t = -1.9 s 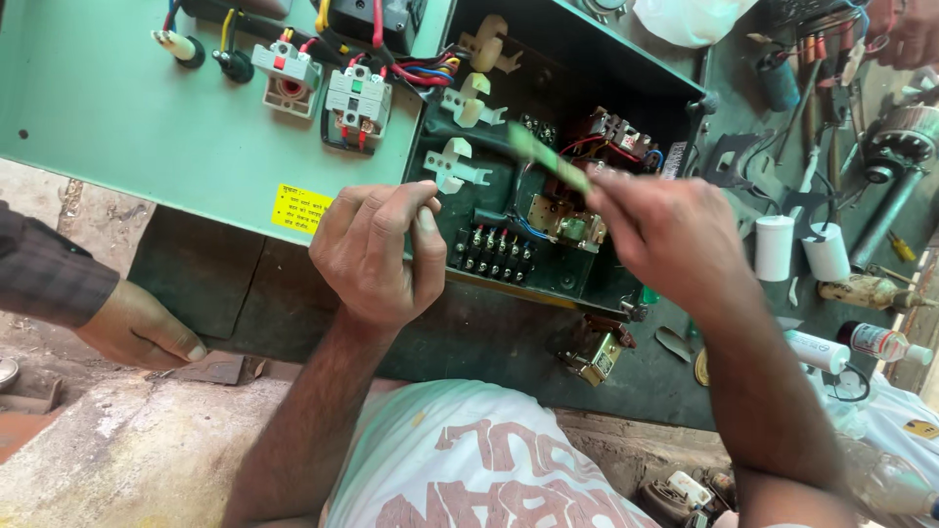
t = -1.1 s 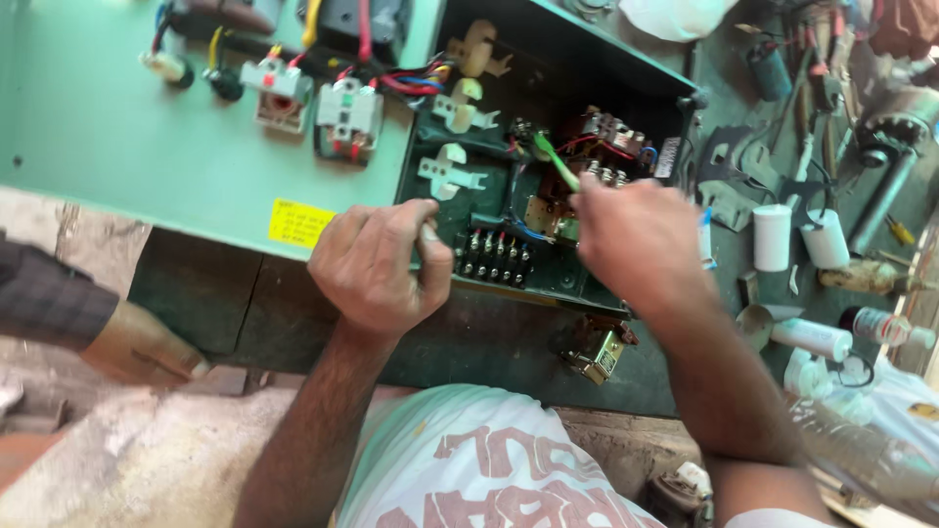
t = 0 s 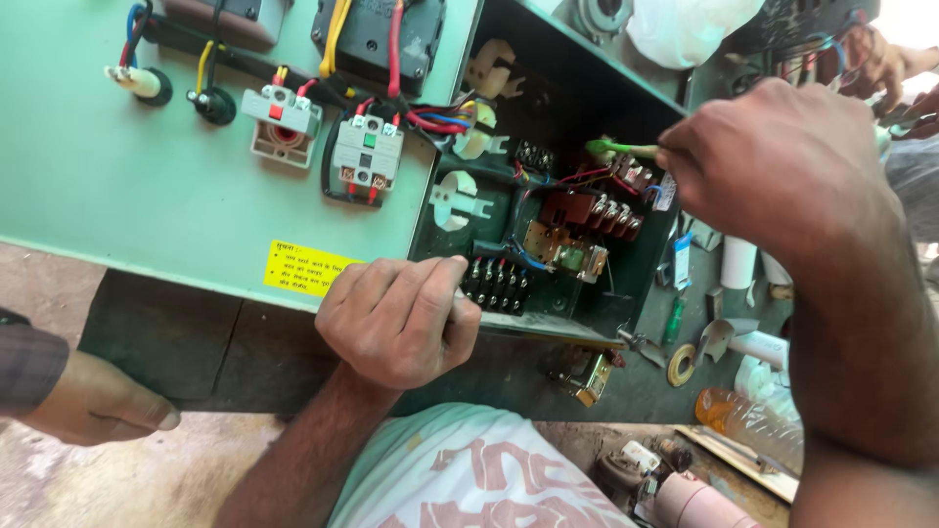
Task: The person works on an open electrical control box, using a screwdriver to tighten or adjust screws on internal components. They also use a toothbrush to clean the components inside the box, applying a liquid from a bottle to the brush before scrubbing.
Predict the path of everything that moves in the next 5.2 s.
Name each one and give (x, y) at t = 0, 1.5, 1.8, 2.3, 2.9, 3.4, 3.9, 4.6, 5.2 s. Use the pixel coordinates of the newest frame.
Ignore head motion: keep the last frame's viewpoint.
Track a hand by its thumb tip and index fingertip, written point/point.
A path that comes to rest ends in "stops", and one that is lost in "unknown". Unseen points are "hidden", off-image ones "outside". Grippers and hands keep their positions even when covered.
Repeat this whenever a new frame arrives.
green toothbrush: (640, 150) (685, 241) (708, 230) (668, 179) (644, 204) (619, 215) (621, 173) (620, 177) (680, 209)
green metal electrical control box: (440, 183) (462, 152) stops
left hand: (448, 281)/(451, 258) (577, 164)/(597, 124) (567, 162)/(585, 152) (577, 188)/(620, 163) (579, 211)/(609, 171) (564, 226)/(596, 176) (549, 231)/(594, 178) (562, 225)/(597, 172) (552, 220)/(594, 171)
right hand: (656, 159)/(663, 167) (695, 267)/(701, 240) (726, 276)/(736, 248) (704, 218)/(686, 196) (696, 250)/(659, 213) (693, 277)/(654, 226) (672, 205)/(643, 186) (684, 220)/(638, 170) (731, 262)/(717, 229)

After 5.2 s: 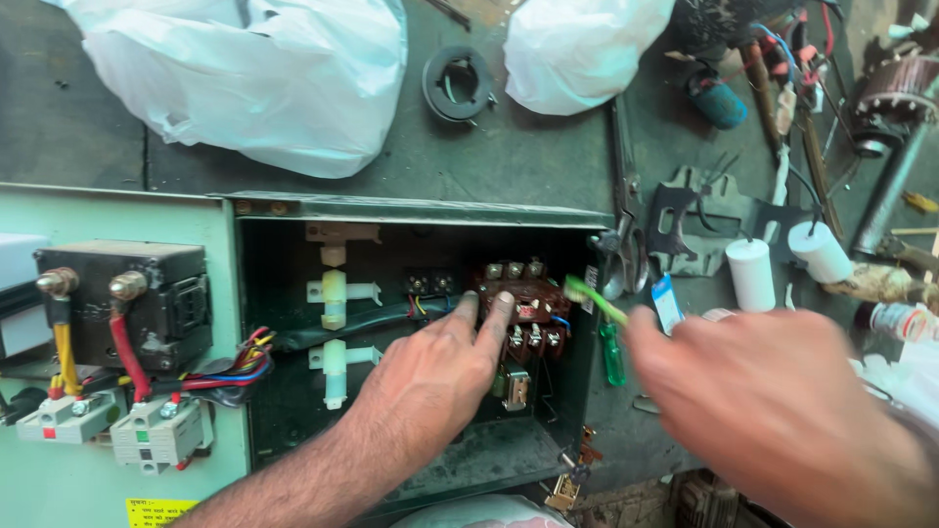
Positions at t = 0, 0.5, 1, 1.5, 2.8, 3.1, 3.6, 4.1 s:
green toothbrush: (610, 309) (565, 284) outside outside outside outside outside outside
plastic bottle of orange liquid: (821, 469) (821, 469) (821, 469) (821, 469) (844, 485) (834, 494) (833, 497) (869, 523)
left hand: (453, 363)/(496, 289) (453, 354)/(495, 286) (460, 341)/(506, 279) outside (822, 481)/(924, 513) (827, 484)/(911, 521) (829, 487)/(910, 524) (875, 510)/outside
right hand: (675, 376)/(658, 329) (622, 340)/(611, 318) outside outside outside outside outside outside

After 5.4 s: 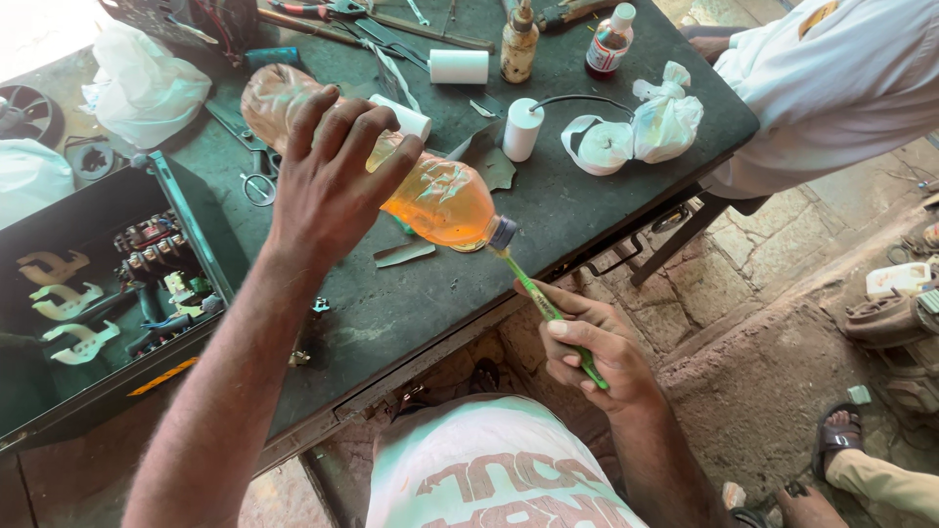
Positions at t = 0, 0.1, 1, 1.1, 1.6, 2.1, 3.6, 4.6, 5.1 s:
green toothbrush: (550, 311) (567, 305) (315, 262) (289, 257) (160, 235) (141, 232) hidden hidden (136, 193)
plastic bottle of orange liquid: (403, 176) (423, 174) (535, 174) stops
left hand: (389, 169)/(414, 139) (419, 182)/(437, 135) (510, 228)/(455, 142) (448, 244)/(403, 174) (125, 276)/(62, 233) (175, 264)/(159, 226) (142, 252)/(148, 236) (140, 249)/(146, 235) (136, 250)/(129, 243)
right hand: (560, 326)/(526, 288) (578, 327)/(548, 282) (629, 341)/(608, 287) (582, 317)/(562, 271) (199, 237)/(189, 225) (163, 218)/(172, 207) (164, 190)/(158, 187) (143, 196)/(157, 186) (147, 185)/(155, 181)

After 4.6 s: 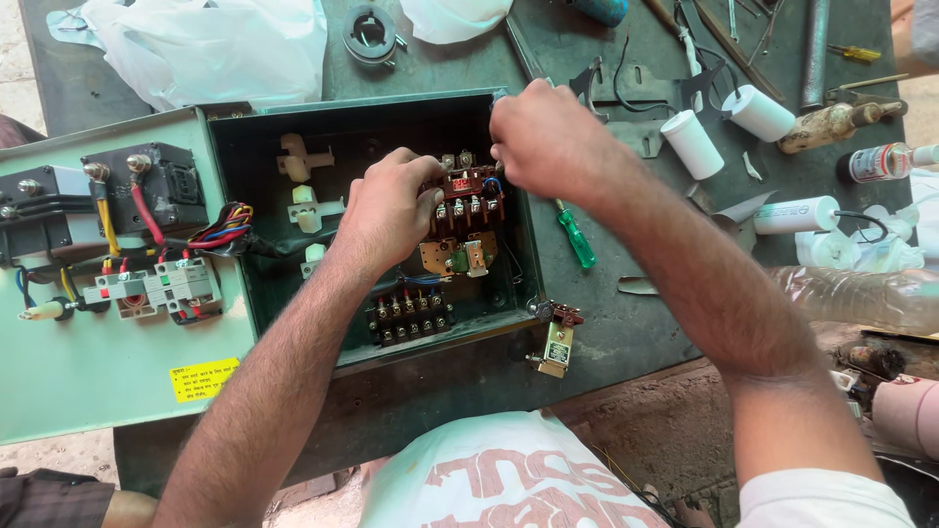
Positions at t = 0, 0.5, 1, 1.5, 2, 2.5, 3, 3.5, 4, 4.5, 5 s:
green toothbrush: hidden (496, 144) (481, 130) (467, 130) (446, 125) (422, 154) (477, 132) (416, 212) (450, 201) (505, 216) (518, 208)
green metal electrical control box: (279, 257) (279, 257) (279, 257) (279, 257) (279, 257) (279, 257) (279, 257) (275, 250) (287, 247) (291, 230) (283, 243)
left hand: (441, 194)/(441, 176) (439, 195)/(428, 181) (427, 204)/(433, 182) (426, 221)/(436, 190) (433, 196)/(402, 158) (440, 202)/(377, 132) (438, 194)/(377, 119) (367, 139)/(321, 70) (363, 125)/(324, 62) (367, 135)/(324, 86) (361, 137)/(325, 99)
right hand: (503, 153)/(516, 145) (521, 146)/(528, 144) (525, 134)/(495, 124) (516, 122)/(484, 124) (492, 116)/(466, 119) (465, 153)/(430, 152) (586, 141)/(527, 128) (463, 211)/(439, 207) (507, 203)/(474, 200) (526, 224)/(538, 217) (522, 210)/(544, 208)

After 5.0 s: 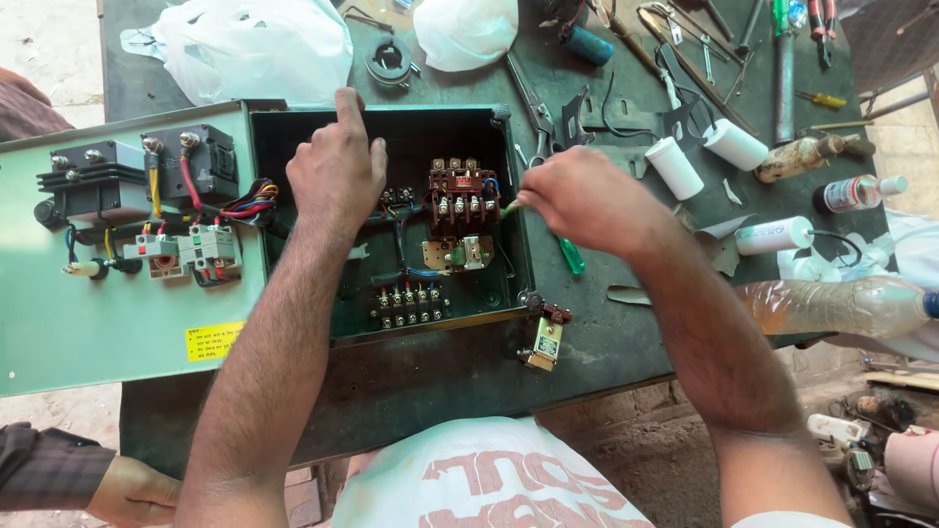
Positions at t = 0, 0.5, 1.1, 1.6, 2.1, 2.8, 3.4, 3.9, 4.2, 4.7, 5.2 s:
green toothbrush: (512, 207) (520, 223) (665, 308) (667, 310) (639, 348) (611, 254) (635, 289) (614, 316) (599, 273) stops
green metal electrical control box: (301, 235) (302, 228) (300, 244) (300, 244) (300, 244) (300, 244) (300, 244) (300, 244) (304, 248) (264, 284) (272, 288)
left hand: (376, 145)/(348, 111) (376, 144)/(350, 112) (433, 218)/(409, 199) (464, 289)/(450, 286) (464, 292)/(449, 291) (466, 277)/(442, 275) (451, 280)/(430, 266) (430, 284)/(416, 270) (385, 342)/(350, 333) (371, 380)/(324, 389) (381, 389)/(347, 398)
right hand: (516, 208)/(536, 208) (529, 222)/(545, 218) (666, 340)/(676, 318) (674, 357)/(664, 344) (621, 379)/(622, 370) (600, 284)/(610, 271) (624, 315)/(635, 302) (595, 298)/(613, 288) (521, 322)/(530, 277) (498, 335)/(506, 297) (505, 344)/(509, 301)

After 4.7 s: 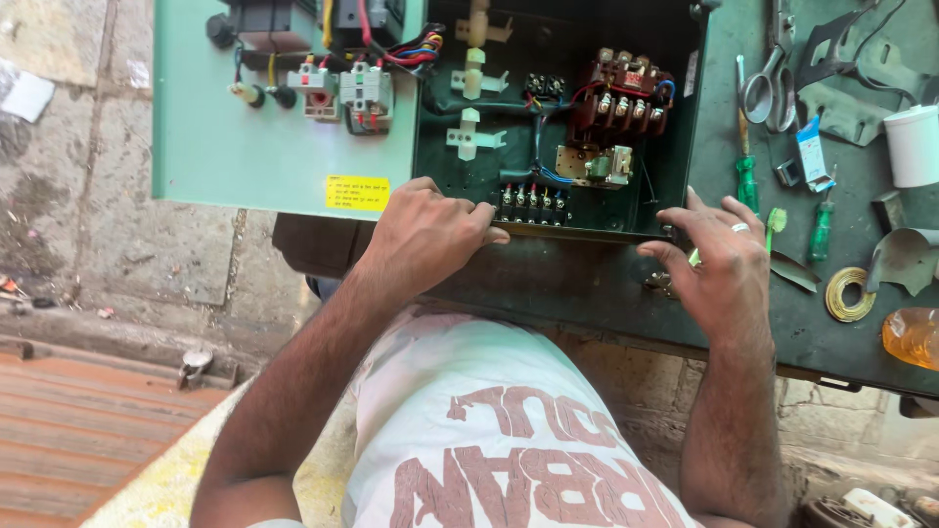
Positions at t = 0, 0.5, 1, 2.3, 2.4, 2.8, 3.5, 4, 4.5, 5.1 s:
green screwdriver handle: (747, 183) (747, 183) (747, 183) (609, 238) (595, 245) (677, 199) (642, 222) (652, 224) (733, 202) outside
screwdriver shaft with yellow sleeve: (742, 114) (742, 114) (742, 114) (468, 85) (463, 101) (494, 208) (466, 230) (535, 236) (582, 240) (782, 263)
left hand: (505, 241)/(460, 232) (511, 253)/(475, 250) (573, 183)/(552, 171) (566, 62)/(606, 93) (556, 66)/(588, 88) (521, 177)/(522, 167) (563, 215)/(567, 192) (538, 208)/(544, 187) (602, 202)/(606, 178) (587, 124)/(629, 52)
right hand: (640, 249)/(667, 213) (645, 260)/(670, 217) (720, 203)/(737, 175) (623, 240)/(604, 242) (606, 253)/(590, 251) (658, 199)/(664, 168) (632, 232)/(635, 183) (646, 232)/(642, 195) (707, 203)/(734, 157) outside

